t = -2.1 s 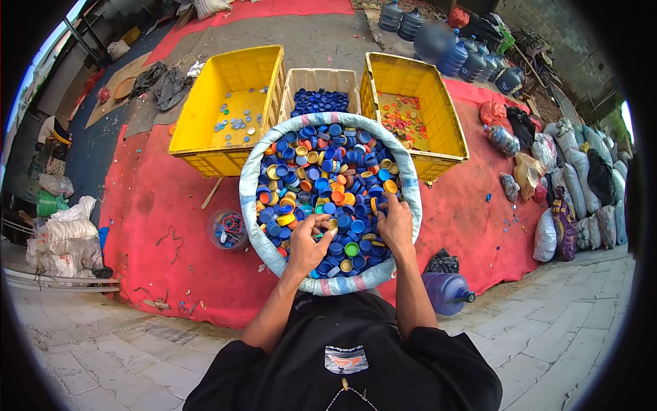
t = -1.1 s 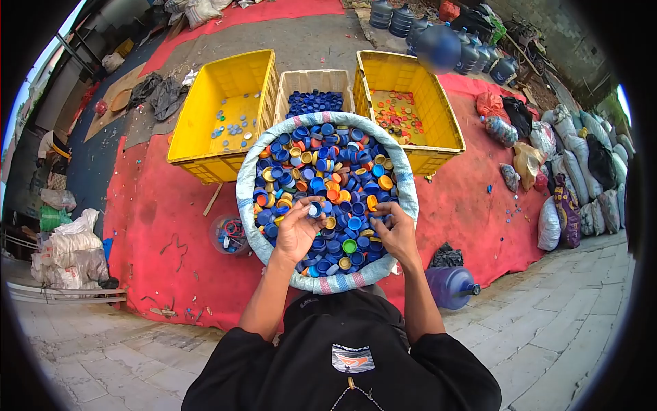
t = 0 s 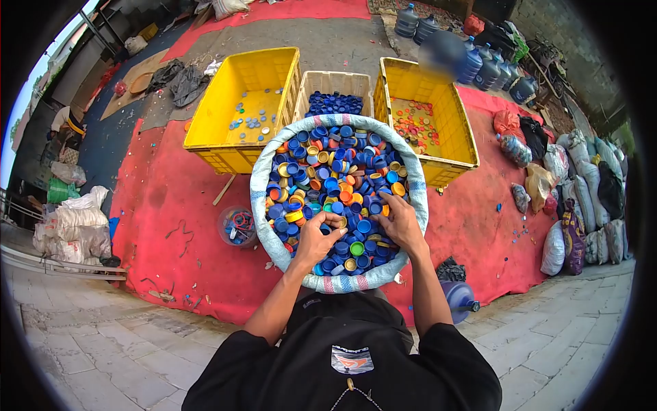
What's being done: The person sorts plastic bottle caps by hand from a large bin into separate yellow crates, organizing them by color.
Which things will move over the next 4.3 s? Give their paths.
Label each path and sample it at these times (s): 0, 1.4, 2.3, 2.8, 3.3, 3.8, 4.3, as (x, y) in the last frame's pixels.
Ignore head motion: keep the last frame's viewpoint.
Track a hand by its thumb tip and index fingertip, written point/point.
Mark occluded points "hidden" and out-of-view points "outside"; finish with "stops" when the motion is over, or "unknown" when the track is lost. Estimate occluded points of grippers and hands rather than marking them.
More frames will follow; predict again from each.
handful of dark blue bottle caps: (325, 228) (329, 213) hidden hidden hidden hidden hidden
handful of teal and light blue caps: hidden hidden hidden hidden (377, 220) (378, 241) hidden
left hand: (345, 231)/(340, 221) (320, 198)/(337, 197) (270, 180)/(280, 195) (302, 222)/(301, 221) (321, 215)/(314, 210) (327, 210)/(317, 199) (285, 206)/(290, 199)
right hand: (378, 217)/(381, 195) (384, 215)/(367, 209) (386, 211)/(388, 195) (372, 230)/(366, 209) (378, 219)/(384, 205) (393, 231)/(384, 222) (342, 216)/(347, 208)

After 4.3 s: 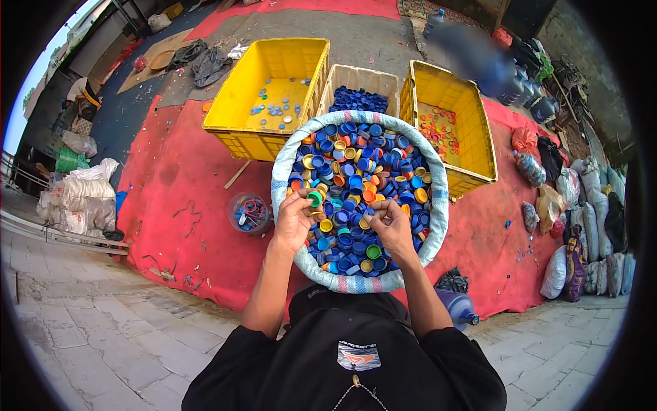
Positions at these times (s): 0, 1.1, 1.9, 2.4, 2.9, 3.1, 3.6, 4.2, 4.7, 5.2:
handful of teal and light blue caps: hidden (366, 208) (374, 232) (332, 207) hidden hidden hidden hidden hidden hidden
handful of green and teal caps: (314, 198) hidden hidden (286, 193) hidden hidden hidden hidden hidden hidden
left hand: (309, 199)/(315, 192) (318, 200)/(312, 198) (323, 187)/(317, 190) (274, 181)/(287, 176) (219, 100)/(243, 116) (234, 147)/(249, 145) (297, 175)/(297, 176) (320, 209)/(318, 209) (347, 215)/(342, 212) (375, 215)/(370, 202)
right hand: (367, 216)/(371, 208) (372, 198)/(365, 191) (382, 215)/(367, 210) (348, 193)/(327, 187) (299, 87)/(294, 95) (349, 154)/(353, 139) (374, 213)/(382, 205) (364, 194)/(371, 179) (357, 189)/(371, 179) (404, 227)/(409, 207)

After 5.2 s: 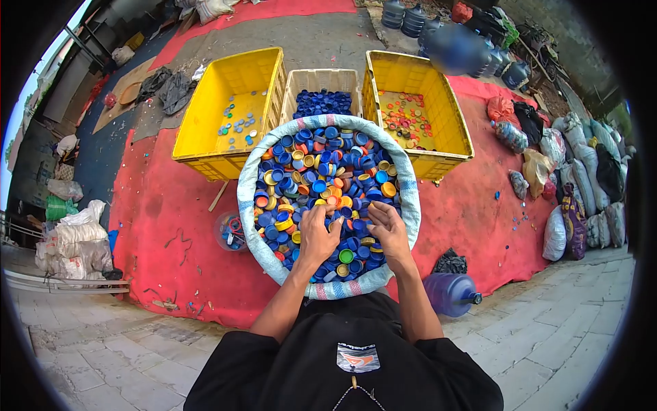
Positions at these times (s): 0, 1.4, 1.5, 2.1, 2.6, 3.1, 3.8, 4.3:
left hand: (340, 219)/(333, 207) (240, 176)/(241, 184) (253, 154)/(244, 155) (332, 117)/(321, 125) (327, 134)/(311, 130) (320, 146)/(308, 138) (309, 229)/(304, 212) (317, 142)/(296, 142)
right hand: (371, 227)/(374, 205) (417, 183)/(426, 177) (398, 155)/(407, 143) (376, 128)/(378, 139) (351, 141)/(359, 135) (332, 133)/(352, 134) (353, 234)/(345, 210) (329, 142)/(351, 134)

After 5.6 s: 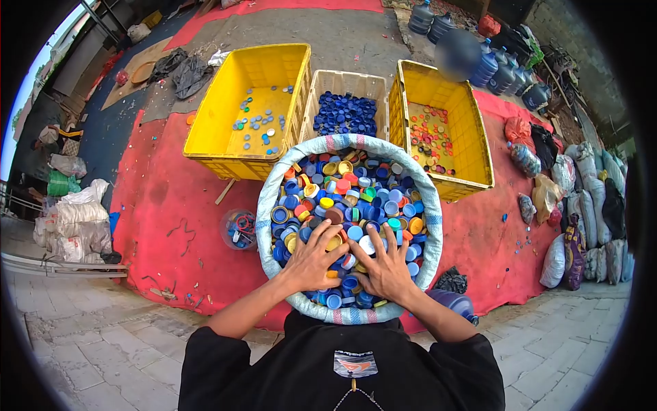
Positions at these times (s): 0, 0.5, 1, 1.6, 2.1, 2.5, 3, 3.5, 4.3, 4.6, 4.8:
left hand: (341, 280)/(347, 246) (346, 267)/(348, 226) (331, 157)/(325, 139) (366, 136)/(350, 139) (273, 238)/(247, 243) (282, 287)/(287, 278) (276, 284)/(286, 274) (260, 260)/(275, 254) (289, 265)/(277, 258) (328, 269)/(321, 258) (337, 266)/(330, 254)
right hand: (356, 274)/(351, 243) (355, 259)/(357, 227) (425, 192)/(434, 189) (429, 183)/(427, 190) (420, 278)/(422, 285) (415, 288)/(410, 280) (410, 297)/(407, 286) (431, 275)/(416, 270) (431, 266)/(441, 255) (379, 255)/(382, 238) (368, 242)/(371, 223)

